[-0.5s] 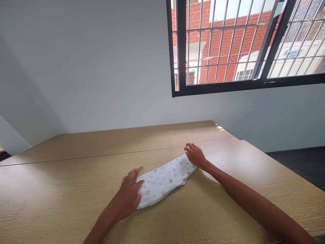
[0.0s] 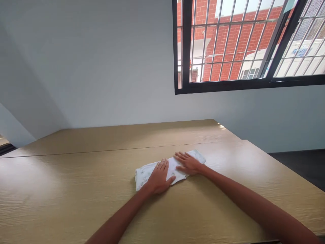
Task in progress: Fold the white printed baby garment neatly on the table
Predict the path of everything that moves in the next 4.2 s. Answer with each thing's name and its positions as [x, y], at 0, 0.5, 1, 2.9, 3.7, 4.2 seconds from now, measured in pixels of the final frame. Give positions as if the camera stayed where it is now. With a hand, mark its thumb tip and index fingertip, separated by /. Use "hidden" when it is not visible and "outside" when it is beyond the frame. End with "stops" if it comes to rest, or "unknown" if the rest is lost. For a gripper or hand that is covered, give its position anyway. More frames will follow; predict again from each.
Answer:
white printed baby pants: [171, 170] [180, 172] [194, 173] [193, 210] [193, 206] [190, 202]
left hand: [175, 176]/[169, 162] [173, 179]/[166, 164] [187, 182]/[183, 165] [193, 221]/[193, 184] [185, 197]/[185, 179] [177, 184]/[178, 185]
right hand: [177, 168]/[174, 156] [197, 170]/[195, 157] [179, 180]/[176, 164] unknown

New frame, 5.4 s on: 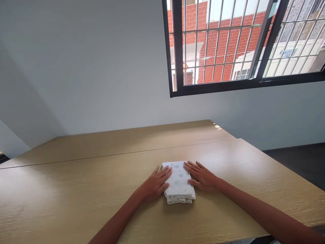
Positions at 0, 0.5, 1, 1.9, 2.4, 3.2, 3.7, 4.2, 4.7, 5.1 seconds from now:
white printed baby pants: [178, 182] [183, 209] [184, 215] [183, 182] [178, 175] [180, 181] [182, 205] [177, 200] [181, 159] [172, 112]
left hand: [170, 185]/[176, 172] [178, 241]/[186, 230] [180, 243]/[183, 232] [177, 182]/[180, 175] [180, 189]/[188, 180] [173, 180]/[175, 172] [179, 197]/[177, 188] [175, 204]/[173, 192] [155, 126]/[148, 123] [151, 96]/[157, 89]
right hand: [189, 182]/[183, 166] outside/[186, 234] unknown

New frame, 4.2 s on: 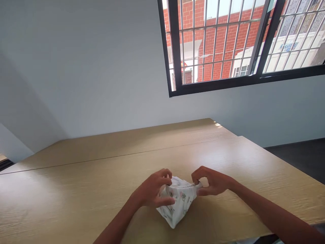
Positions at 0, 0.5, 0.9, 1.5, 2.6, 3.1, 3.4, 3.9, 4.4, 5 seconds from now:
white printed baby pants: [177, 200] [179, 159] [170, 112] [186, 172] [184, 182] [175, 182] [176, 181] [179, 185] [189, 194] [189, 180]
left hand: [175, 204]/[173, 192] [151, 127]/[145, 124] [148, 97]/[153, 89] [186, 204]/[193, 198] [174, 179]/[174, 161] [163, 185]/[158, 166] [169, 202]/[173, 180] [160, 240]/[173, 218] unknown
right hand: [196, 194]/[198, 189] [194, 114]/[199, 113] [185, 88]/[187, 87] [218, 159]/[214, 159] [210, 199]/[204, 172] [194, 176]/[190, 161] [195, 186]/[188, 164] [204, 195]/[195, 168] [240, 243]/[215, 197] [233, 202]/[224, 200]

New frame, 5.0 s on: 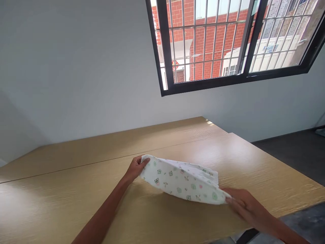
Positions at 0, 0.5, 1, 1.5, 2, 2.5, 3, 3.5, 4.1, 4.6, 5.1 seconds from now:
white printed baby pants: [183, 181] [174, 172] [173, 175] [173, 172] [175, 171] [175, 170] [175, 171] [175, 169] [176, 169] [169, 203] [173, 217]
left hand: [151, 158]/[149, 164] [146, 167]/[144, 171] [145, 172]/[142, 174] [147, 178]/[144, 168] [171, 176]/[174, 167] [164, 178]/[159, 165] [176, 173]/[171, 161] [162, 176]/[154, 164] [164, 180]/[169, 177] [163, 184]/[164, 169] [169, 198]/[175, 190]
right hand: [225, 200]/[217, 198] [199, 155]/[201, 160] [200, 157]/[199, 159] [202, 156]/[201, 159] [176, 164]/[175, 157] [187, 169]/[186, 155] [172, 170]/[171, 161] [186, 168]/[186, 155] [199, 160]/[197, 160] outside/[179, 232] outside

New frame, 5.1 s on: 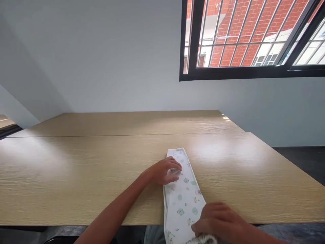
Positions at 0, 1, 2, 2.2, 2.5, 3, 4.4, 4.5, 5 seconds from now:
white printed baby pants: [183, 195] [182, 178] [183, 178] [183, 178] [181, 176] [183, 176] [176, 157] [176, 155] [175, 151]
left hand: [178, 178]/[185, 173] [172, 158]/[173, 151] [175, 157]/[177, 155] [173, 155]/[176, 155] [172, 155]/[175, 154] [182, 174]/[190, 165] [166, 167]/[172, 164] [168, 160]/[171, 161] [171, 155]/[171, 154]
right hand: outside/[190, 229] [180, 155]/[179, 153] [181, 153]/[182, 153] [182, 152]/[182, 156] [181, 152]/[180, 152] [182, 151]/[182, 150] [184, 186]/[174, 157] [184, 183]/[174, 157] [182, 153]/[185, 158]

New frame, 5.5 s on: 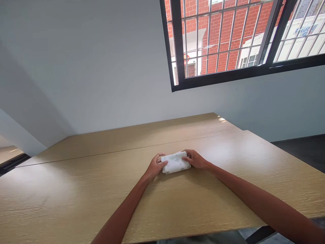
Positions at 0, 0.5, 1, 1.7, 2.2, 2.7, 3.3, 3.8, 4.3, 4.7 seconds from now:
white printed baby pants: [175, 163] [177, 169] [179, 174] [176, 175] [176, 174] [177, 170] stops
left hand: [169, 161]/[167, 156] [171, 166]/[174, 164] [175, 174]/[176, 167] [173, 165]/[174, 170] [171, 164]/[174, 161] [179, 175]/[178, 159] [180, 179]/[174, 158] [180, 182]/[176, 159] [178, 180]/[174, 158] [179, 173]/[180, 159]
right hand: [182, 158]/[180, 157] [183, 156]/[180, 157] [182, 162]/[187, 165] [173, 190]/[168, 164] unknown

